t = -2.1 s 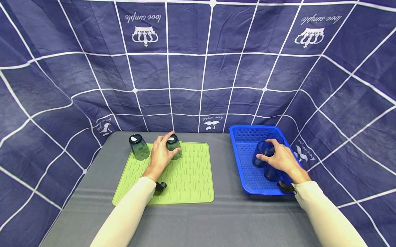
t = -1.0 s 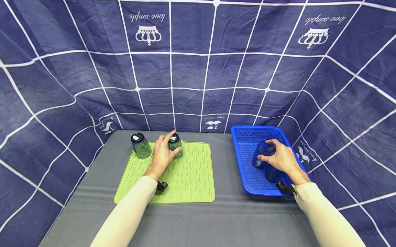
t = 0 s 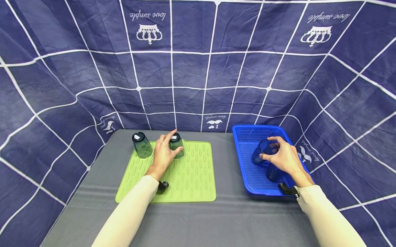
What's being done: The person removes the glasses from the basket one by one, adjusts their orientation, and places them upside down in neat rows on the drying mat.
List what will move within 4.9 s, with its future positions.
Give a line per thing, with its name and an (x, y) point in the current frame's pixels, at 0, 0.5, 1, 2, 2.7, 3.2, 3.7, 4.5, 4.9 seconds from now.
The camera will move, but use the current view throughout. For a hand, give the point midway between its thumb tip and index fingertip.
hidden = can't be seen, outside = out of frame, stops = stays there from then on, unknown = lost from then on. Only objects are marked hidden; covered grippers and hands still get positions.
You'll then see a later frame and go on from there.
dark translucent drinking glass: (263, 152) (264, 148) (263, 147) (254, 147) (245, 150) (241, 152) (237, 153) (228, 154) (224, 155)
right hand: (264, 148) (267, 144) (266, 145) (258, 145) (250, 149) (247, 151) (245, 152) (239, 153) (236, 156)

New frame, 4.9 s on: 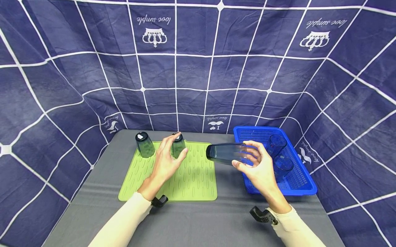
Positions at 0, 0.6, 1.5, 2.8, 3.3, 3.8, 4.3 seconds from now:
dark translucent drinking glass: (226, 154) (220, 158) (214, 163) (211, 165) stops
left hand: (181, 142) (189, 147) (199, 157) (208, 165) stops
right hand: (238, 154) (233, 158) (228, 161) (223, 163) stops

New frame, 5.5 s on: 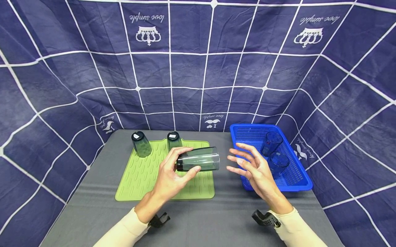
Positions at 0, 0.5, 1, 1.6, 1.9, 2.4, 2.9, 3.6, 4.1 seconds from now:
dark translucent drinking glass: (198, 160) (196, 158) (194, 155) (192, 149) (192, 145) (192, 143) (193, 142) (195, 141) (196, 143)
left hand: (194, 160) (191, 158) (189, 155) (185, 148) (185, 144) (187, 140) (189, 138) (194, 138) (197, 138)
right hand: (236, 154) (244, 152) (251, 151) (262, 148) (267, 147) (272, 147) (268, 148) (272, 149) (270, 151)

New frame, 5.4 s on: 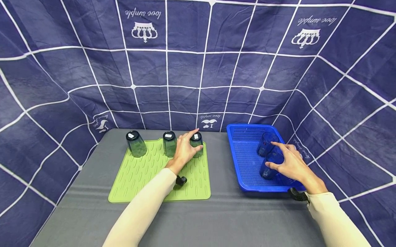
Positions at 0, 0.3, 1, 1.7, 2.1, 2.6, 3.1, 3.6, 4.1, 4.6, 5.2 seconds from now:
dark translucent drinking glass: (271, 166) (271, 166) (271, 166) (271, 166) (271, 166) (270, 166) (270, 166) (271, 164) (269, 159) (263, 158) (259, 157)
right hand: (269, 154) (268, 155) (265, 163) (266, 163) (266, 163) (267, 162) (267, 163) (267, 160) (265, 155) (260, 155) (255, 155)

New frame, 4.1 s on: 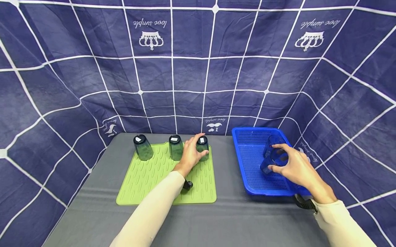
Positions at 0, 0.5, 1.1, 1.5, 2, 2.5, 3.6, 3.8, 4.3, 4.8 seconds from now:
dark translucent drinking glass: (273, 161) (268, 161) (264, 159) (262, 158) (255, 160) (247, 160) (231, 162) (227, 163) (221, 165) (215, 166)
left hand: (205, 144) (204, 143) (204, 143) (203, 142) (202, 142) (203, 143) (195, 152) (194, 155) (192, 158) (193, 162)
right hand: (270, 158) (264, 157) (260, 157) (259, 155) (252, 157) (246, 158) (229, 162) (225, 163) (221, 164) (218, 167)

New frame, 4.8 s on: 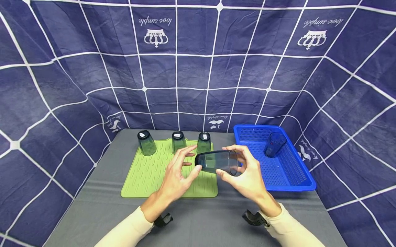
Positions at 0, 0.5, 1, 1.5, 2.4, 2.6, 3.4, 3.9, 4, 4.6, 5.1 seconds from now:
dark translucent drinking glass: (217, 161) (214, 161) (210, 159) (207, 159) (204, 160) (203, 160) (201, 161) (198, 160) (197, 160) (190, 157) (183, 155)
left hand: (196, 157) (197, 157) (200, 157) (199, 156) (197, 157) (196, 158) (193, 159) (190, 158) (189, 157) (182, 155) (175, 153)
right hand: (220, 162) (219, 161) (219, 159) (217, 159) (214, 160) (213, 160) (211, 162) (214, 159) (216, 158) (223, 154) (233, 149)

